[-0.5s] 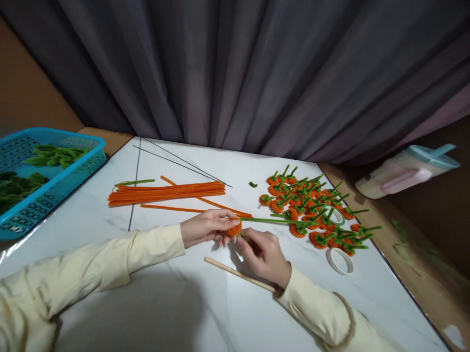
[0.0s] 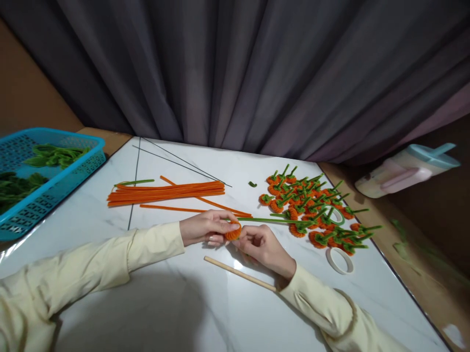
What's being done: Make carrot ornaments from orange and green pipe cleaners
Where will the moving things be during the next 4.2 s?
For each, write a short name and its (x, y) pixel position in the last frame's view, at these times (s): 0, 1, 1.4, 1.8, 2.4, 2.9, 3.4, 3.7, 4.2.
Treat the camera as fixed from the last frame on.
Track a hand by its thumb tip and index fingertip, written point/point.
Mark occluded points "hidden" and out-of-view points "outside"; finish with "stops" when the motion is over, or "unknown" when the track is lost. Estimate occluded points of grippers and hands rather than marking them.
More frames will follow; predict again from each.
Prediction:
orange pipe cleaner ornament with green stem: (233, 232) (233, 237) (233, 235) (232, 231) (238, 221) (236, 224) (237, 224) (235, 231) (236, 233)
left hand: (239, 226)/(237, 227) (242, 234)/(236, 237) (242, 230)/(237, 235) (237, 223)/(234, 233) (238, 211)/(234, 222) (233, 218)/(226, 233) (231, 222)/(226, 232) (232, 226)/(229, 236) (231, 234)/(228, 238)
right hand: (233, 241)/(241, 248) (239, 245)/(237, 256) (238, 246)/(240, 256) (246, 236)/(243, 221) (244, 220)/(246, 221) (241, 221)/(242, 227) (243, 222)/(243, 221) (241, 227)/(238, 229) (243, 232)/(241, 235)

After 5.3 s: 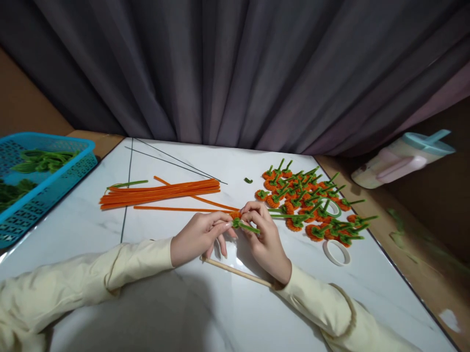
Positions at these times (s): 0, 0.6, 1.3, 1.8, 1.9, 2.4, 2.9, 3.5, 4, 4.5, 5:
orange pipe cleaner ornament with green stem: (236, 220) (236, 221) (236, 222) (232, 229) (230, 230) (230, 223) (233, 216) (232, 214) (233, 221) (234, 223) (234, 227)
left hand: (232, 223)/(235, 226) (232, 226)/(232, 235) (232, 227)/(228, 230) (229, 230)/(226, 237) (228, 225)/(226, 233) (227, 218)/(220, 228) (230, 214)/(232, 205) (233, 221)/(232, 212) (234, 226)/(234, 218) (232, 237)/(243, 221) (236, 232)/(235, 236)
right hand: (246, 222)/(242, 227) (245, 226)/(241, 230) (242, 229)/(234, 231) (237, 228)/(237, 233) (236, 226)/(235, 232) (234, 228)/(232, 220) (240, 221)/(236, 215) (233, 221)/(234, 210) (234, 225)/(236, 212) (243, 232)/(237, 217) (239, 240)/(229, 225)

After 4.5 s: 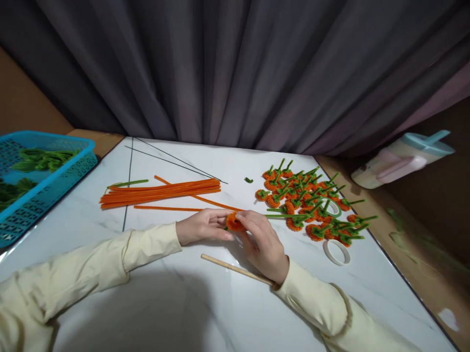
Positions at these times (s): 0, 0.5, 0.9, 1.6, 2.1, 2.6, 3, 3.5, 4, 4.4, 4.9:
orange pipe cleaner ornament with green stem: (235, 223) (235, 227) (243, 250) (248, 236) (249, 234) (248, 237) (249, 245) (249, 242) (250, 250) (238, 220) (234, 216)
left hand: (233, 237)/(244, 221) (237, 231)/(236, 236) (235, 253)/(228, 268) (237, 251)/(232, 262) (233, 230)/(219, 247) (232, 237)/(216, 251) (230, 246)/(216, 258) (229, 238)/(240, 238) (222, 242)/(236, 251) (223, 215)/(235, 209) (228, 219)/(240, 207)
right hand: (244, 232)/(238, 216) (240, 240)/(230, 224) (233, 244)/(235, 251) (243, 211)/(243, 233) (254, 233)/(239, 227) (250, 238)/(243, 231) (251, 245)/(245, 241) (254, 245)/(244, 240) (253, 252)/(244, 249) (245, 218)/(235, 214) (239, 217)/(234, 211)

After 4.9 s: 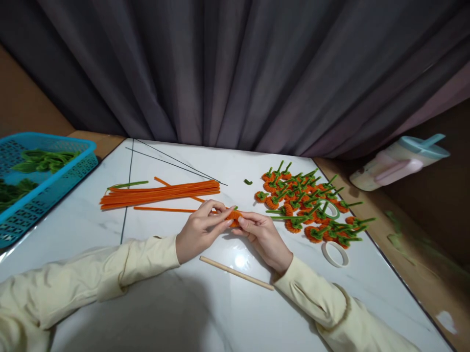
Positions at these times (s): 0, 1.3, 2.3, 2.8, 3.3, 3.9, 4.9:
orange pipe cleaner ornament with green stem: (234, 218) (230, 218) (229, 221) (229, 222) (229, 225) stops
left hand: (228, 221)/(239, 209) (232, 217)/(232, 214) (234, 217)/(230, 213) (230, 218)/(233, 216) (231, 220)/(231, 218) stops
right hand: (238, 219)/(233, 213) (233, 224)/(230, 217) (239, 219)/(230, 219) (237, 219)/(230, 221) (237, 221)/(238, 220) (234, 224)/(237, 226) (235, 222)/(237, 221)

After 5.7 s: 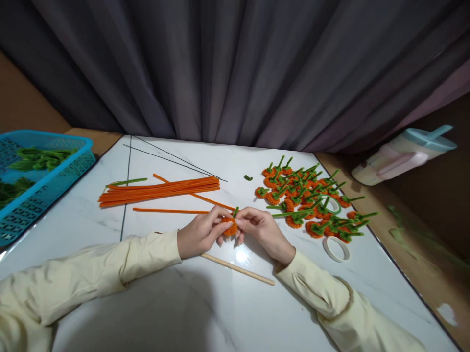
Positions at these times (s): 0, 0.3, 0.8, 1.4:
orange pipe cleaner ornament with green stem: (230, 226) (228, 220) (226, 215) (227, 219)
left hand: (229, 224)/(229, 221) (228, 218)/(228, 215) (226, 215)/(225, 210) (226, 219)/(230, 215)
right hand: (236, 220)/(236, 223) (235, 214)/(235, 215) (230, 223)/(224, 208) (234, 224)/(223, 210)

